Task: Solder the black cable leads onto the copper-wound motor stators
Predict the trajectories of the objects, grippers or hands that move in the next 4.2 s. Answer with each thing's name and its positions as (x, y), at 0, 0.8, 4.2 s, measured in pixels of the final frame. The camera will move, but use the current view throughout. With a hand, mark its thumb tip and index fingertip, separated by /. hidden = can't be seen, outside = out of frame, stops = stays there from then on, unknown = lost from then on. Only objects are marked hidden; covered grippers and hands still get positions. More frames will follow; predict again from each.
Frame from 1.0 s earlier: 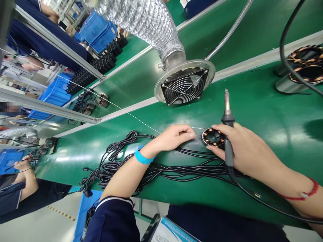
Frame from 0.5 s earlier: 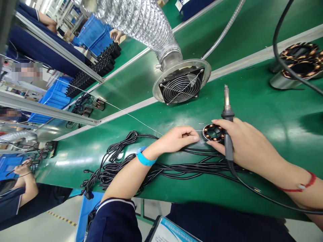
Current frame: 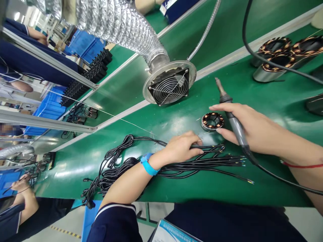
soldering iron: (235, 124) (235, 134) (237, 121)
left hand: (203, 151)/(201, 146) (199, 130)/(199, 144) (197, 123)/(188, 128)
right hand: (217, 125)/(211, 109) (209, 132)/(206, 119) (211, 125)/(210, 105)

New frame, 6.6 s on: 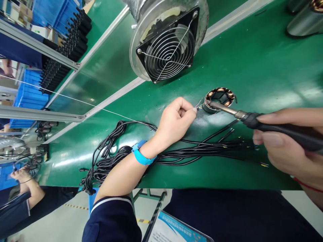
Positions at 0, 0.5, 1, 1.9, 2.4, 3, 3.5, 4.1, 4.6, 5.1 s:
soldering iron: (275, 128) (266, 131) (254, 124) (236, 113) (238, 111) (246, 113) (279, 143) (270, 144) (272, 138) (255, 120)
copper-wound motor stator: (220, 100) (220, 100) (220, 100) (212, 100) (211, 99) (217, 101) (219, 101) (219, 101) (219, 101) (216, 101)
thin silver solder wire: (103, 110) (107, 109) (107, 110) (101, 108) (109, 94) (105, 106) (106, 109) (110, 110) (110, 110) (107, 109)
left hand: (195, 109)/(189, 114) (195, 109)/(188, 113) (195, 108)/(188, 113) (196, 109)/(192, 113) (201, 113)/(203, 117) (199, 114)/(197, 116) (202, 120)/(199, 121) (201, 119)/(200, 121) (201, 118)/(199, 120) (202, 117)/(197, 118)
right hand: (253, 127)/(250, 120) (243, 135)/(239, 129) unknown

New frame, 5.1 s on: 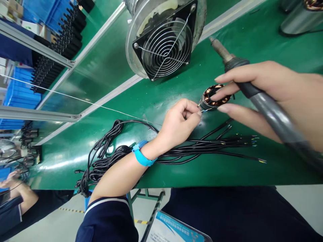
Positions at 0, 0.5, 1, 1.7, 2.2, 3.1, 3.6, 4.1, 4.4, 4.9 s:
soldering iron: (253, 116) (239, 102) (233, 107) (229, 109) (232, 97) (227, 112) (244, 107) (262, 102) (271, 100) (268, 118)
copper-wound motor stator: (214, 98) (211, 98) (215, 109) (214, 110) (209, 106) (150, 90) stops
copper-wound motor stator: hidden hidden hidden hidden hidden hidden outside (277, 84) (243, 94) (222, 105)
thin silver solder wire: (102, 106) (99, 104) (92, 113) (92, 110) (91, 100) (90, 95) (98, 100) (93, 105) (94, 105) (88, 100)
left hand: (200, 114)/(196, 115) (200, 114)/(195, 110) (198, 109)/(188, 112) (209, 106)/(198, 117) (185, 99)/(184, 104) (195, 118)/(196, 112) (202, 129)/(197, 133) (196, 121)/(197, 122) (192, 115)/(193, 115) (193, 106)/(190, 109)

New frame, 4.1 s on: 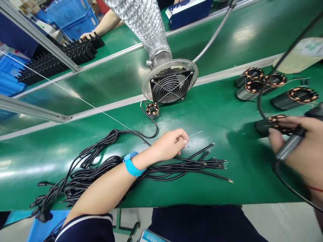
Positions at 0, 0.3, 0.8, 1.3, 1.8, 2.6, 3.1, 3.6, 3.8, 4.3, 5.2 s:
soldering iron: (228, 137) (233, 136) (230, 147) (278, 143) (209, 134) (211, 134) (211, 136) (237, 142) (236, 142) (229, 143) (229, 144)
copper-wound motor stator: (236, 127) (218, 129) (205, 133) (205, 133) (195, 134) (195, 134) (196, 132) (198, 129) stops
black power cable: (196, 154) (196, 154) (196, 154) (196, 154) (196, 154) (196, 154) (196, 154) (192, 146) (191, 147) (192, 147) (181, 129)
thin silver solder wire: (101, 112) (101, 112) (95, 106) (91, 106) (84, 106) (86, 102) (93, 111) (87, 104) (96, 98) (103, 96) (102, 114)
left hand: (186, 142)/(187, 143) (183, 137)/(184, 137) (184, 130)/(182, 132) (185, 122)/(183, 129) (184, 124)/(183, 128) (191, 126)/(189, 134) (193, 150)/(191, 153) (199, 149)/(185, 149) (195, 149)/(185, 149) (196, 145)/(189, 160) (180, 128)/(178, 131)

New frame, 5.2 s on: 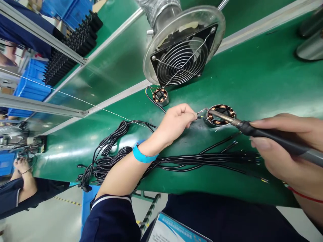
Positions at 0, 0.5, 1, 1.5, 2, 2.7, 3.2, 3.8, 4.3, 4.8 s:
soldering iron: (270, 136) (261, 137) (262, 136) (258, 133) (239, 118) (277, 143) (273, 150) (266, 141) (252, 132) (238, 131)
copper-wound motor stator: (220, 116) (220, 116) (220, 116) (220, 116) (214, 119) (219, 117) (219, 117) (219, 117) (218, 118) (216, 117)
black power cable: (195, 117) (196, 116) (195, 116) (196, 113) (199, 118) (200, 122) (201, 120) (201, 120) (200, 120) (202, 124)
thin silver solder wire: (103, 110) (109, 108) (109, 109) (106, 108) (103, 106) (107, 110) (110, 113) (110, 113) (109, 113) (108, 111)
left hand: (194, 116)/(190, 120) (194, 115)/(190, 120) (194, 115)/(190, 119) (195, 114)/(193, 115) (201, 116)/(198, 120) (201, 123)/(198, 127) (201, 121)/(196, 124) (201, 121)/(196, 124) (201, 120)/(198, 123) (204, 121)/(201, 126)
right hand: (247, 136)/(246, 129) (240, 136)/(239, 130) (240, 137)/(241, 130) (231, 131)/(235, 113) (211, 115)/(209, 92) (250, 143)/(255, 135) (253, 150)/(249, 144) (242, 139)/(236, 122) (224, 129)/(222, 105) (213, 126)/(210, 108)

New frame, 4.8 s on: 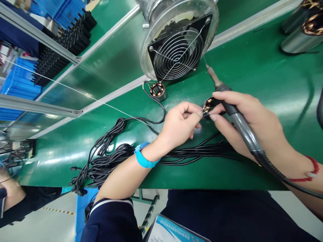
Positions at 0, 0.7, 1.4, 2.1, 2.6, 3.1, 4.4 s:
soldering iron: (236, 118) (248, 114) (271, 128) (278, 147) (274, 136) (247, 107) (233, 115)
copper-wound motor stator: (213, 107) (214, 107) (217, 107) (217, 107) (217, 107) (217, 107) (216, 113)
thin silver solder wire: (105, 104) (114, 93) (111, 98) (115, 101) (114, 103) (113, 102) (107, 103)
left hand: (202, 111)/(199, 116) (197, 118)/(199, 122) (199, 120)/(200, 122) (198, 120)/(199, 122) (198, 120)/(199, 121) (198, 119)/(199, 120) (199, 117)/(194, 118)
right hand: (211, 115)/(208, 96) (218, 117)/(214, 96) (246, 131)/(246, 111) (258, 150)/(252, 145) (248, 137)/(247, 126) (222, 111)/(214, 89) (210, 119)/(207, 98)

